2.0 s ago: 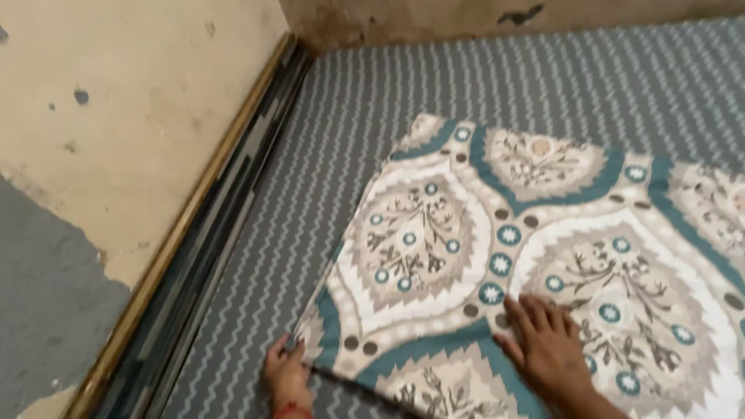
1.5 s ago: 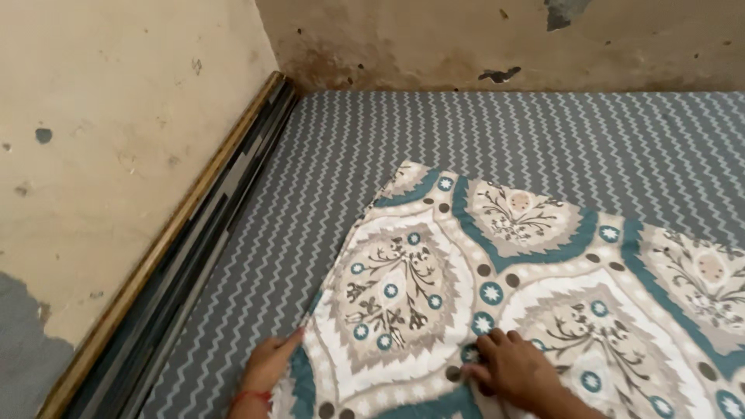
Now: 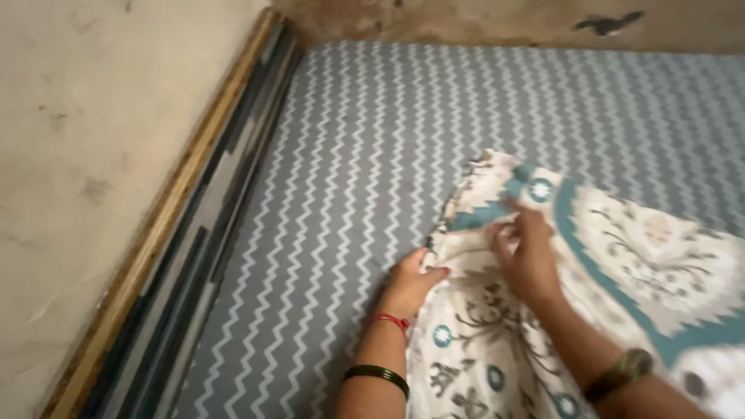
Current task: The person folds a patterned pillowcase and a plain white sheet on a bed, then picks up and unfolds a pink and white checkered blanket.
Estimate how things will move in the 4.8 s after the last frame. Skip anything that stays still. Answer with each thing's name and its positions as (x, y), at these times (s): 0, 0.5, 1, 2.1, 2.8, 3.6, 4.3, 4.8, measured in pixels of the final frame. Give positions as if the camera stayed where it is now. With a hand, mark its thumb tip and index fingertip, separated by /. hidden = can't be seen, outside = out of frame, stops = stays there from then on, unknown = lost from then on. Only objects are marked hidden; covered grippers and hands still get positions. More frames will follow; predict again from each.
teal and beige floral patterned pillowcase: (605, 314) (697, 356) outside outside outside outside outside outside
left hand: (448, 270)/(440, 252) (457, 398)/(452, 378) outside outside outside outside outside outside
right hand: (497, 232)/(507, 203) (715, 385)/(722, 363) outside outside outside outside outside outside

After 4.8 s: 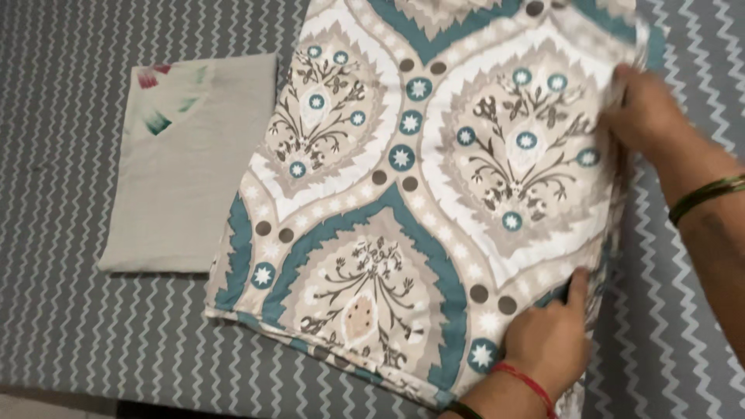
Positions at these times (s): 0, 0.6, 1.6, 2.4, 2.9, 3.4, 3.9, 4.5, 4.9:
teal and beige floral patterned pillowcase: (431, 186) (427, 189) (406, 210) (404, 212) (407, 204) (390, 213) (408, 197) (421, 142) (441, 94)
left hand: (583, 334)/(578, 264) (536, 278)/(536, 239) (335, 335)/(347, 293) (209, 292)/(206, 274) (221, 281)/(224, 275) (228, 257)/(223, 235) (314, 246)/(301, 201) (405, 135)/(398, 88) (444, 116)/(440, 56)
right hand: (605, 111)/(614, 71) (598, 184)/(604, 191) (556, 403)/(555, 384) (565, 392)/(568, 382) (552, 396)/(556, 401) (489, 335)/(533, 312) (505, 261)/(563, 239) (527, 134)/(566, 92) (594, 70)/(627, 59)

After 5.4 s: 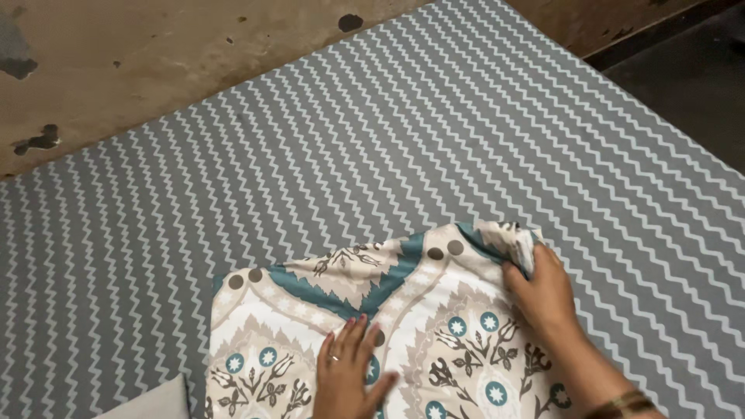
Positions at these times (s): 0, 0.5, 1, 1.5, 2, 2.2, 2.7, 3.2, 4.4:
teal and beige floral patterned pillowcase: (390, 361) (399, 366) (398, 362) (393, 376) (399, 412) outside outside outside outside
left hand: (394, 372)/(372, 324) (280, 305)/(272, 272) (243, 290)/(237, 307) (231, 287)/(219, 289) (497, 343)/(505, 307) (525, 312)/(512, 266) (540, 334)/(506, 265) outside outside
right hand: (509, 266)/(528, 259) (523, 278)/(544, 264) (549, 277)/(556, 276) (541, 264)/(554, 264) (558, 256)/(547, 277) (559, 293)/(554, 312) outside/(585, 416) outside outside

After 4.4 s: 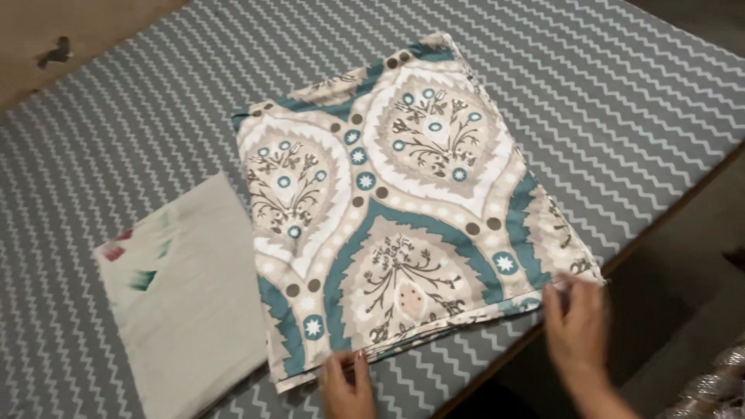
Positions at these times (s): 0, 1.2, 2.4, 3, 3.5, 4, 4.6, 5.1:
teal and beige floral patterned pillowcase: (393, 212) (371, 229) (372, 172) (365, 156) (366, 155) (380, 172) (372, 192) (367, 206)
left hand: (363, 351)/(354, 353) (168, 364)/(193, 345) (227, 174)/(239, 181) (239, 160)/(220, 148) (228, 154)/(224, 159) (246, 247)/(246, 252) (240, 268)/(248, 258) (241, 291)/(213, 289)
right hand: (548, 291)/(562, 279) (589, 234)/(594, 232) (469, 94)/(468, 102) (434, 107)/(438, 91) (420, 96)/(431, 71) (435, 103)/(448, 78) (416, 216)/(421, 186) (508, 201)/(538, 173)

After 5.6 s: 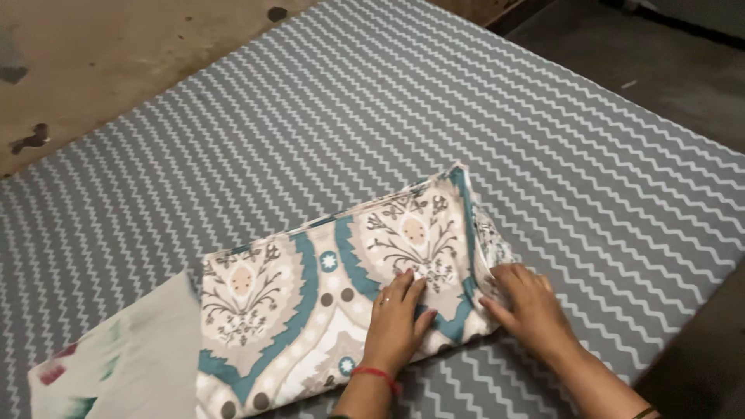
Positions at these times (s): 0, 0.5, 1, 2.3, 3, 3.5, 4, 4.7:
teal and beige floral patterned pillowcase: (355, 297) (368, 286) (371, 290) (358, 289) (358, 287) (361, 282) (357, 286) (356, 286)
left hand: (431, 314)/(421, 279) (461, 291)/(443, 254) (465, 281)/(451, 249) (437, 256)/(413, 232) (417, 234)/(414, 240) (463, 276)/(442, 240) (468, 279)/(439, 238) (394, 304)/(372, 267)
right hand: (485, 300)/(497, 271) (506, 300)/(505, 271) (494, 307)/(497, 272) (456, 236)/(457, 227) (455, 256)/(447, 277) (508, 301)/(492, 294) (519, 297)/(526, 293) (449, 264)/(465, 227)

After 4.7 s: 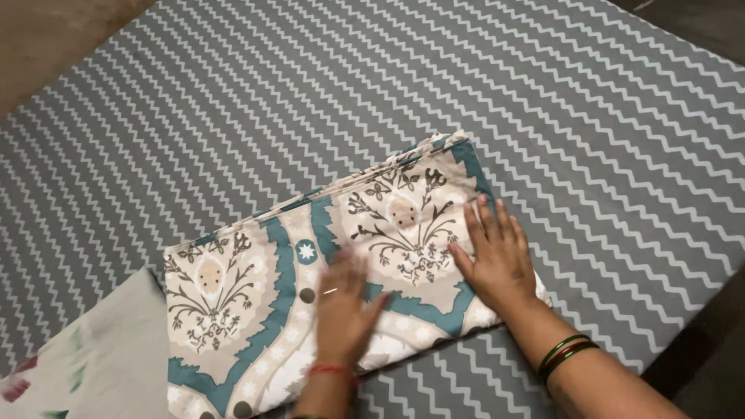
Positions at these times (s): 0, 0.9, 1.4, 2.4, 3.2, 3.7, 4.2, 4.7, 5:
teal and beige floral patterned pillowcase: (343, 277) (334, 293) (331, 297) (318, 287) (288, 304) (311, 325) (306, 326) (296, 328) (310, 332)
left hand: (388, 294)/(361, 254) (222, 281)/(188, 256) (188, 328)/(153, 302) (169, 356)/(176, 346) (131, 387)/(134, 365) outside outside outside outside
right hand: (449, 247)/(466, 203) (390, 210)/(400, 170) (427, 202)/(458, 168) (276, 325)/(280, 311) (260, 344)/(262, 345) outside outside (466, 265)/(476, 267) (411, 240)/(441, 223)

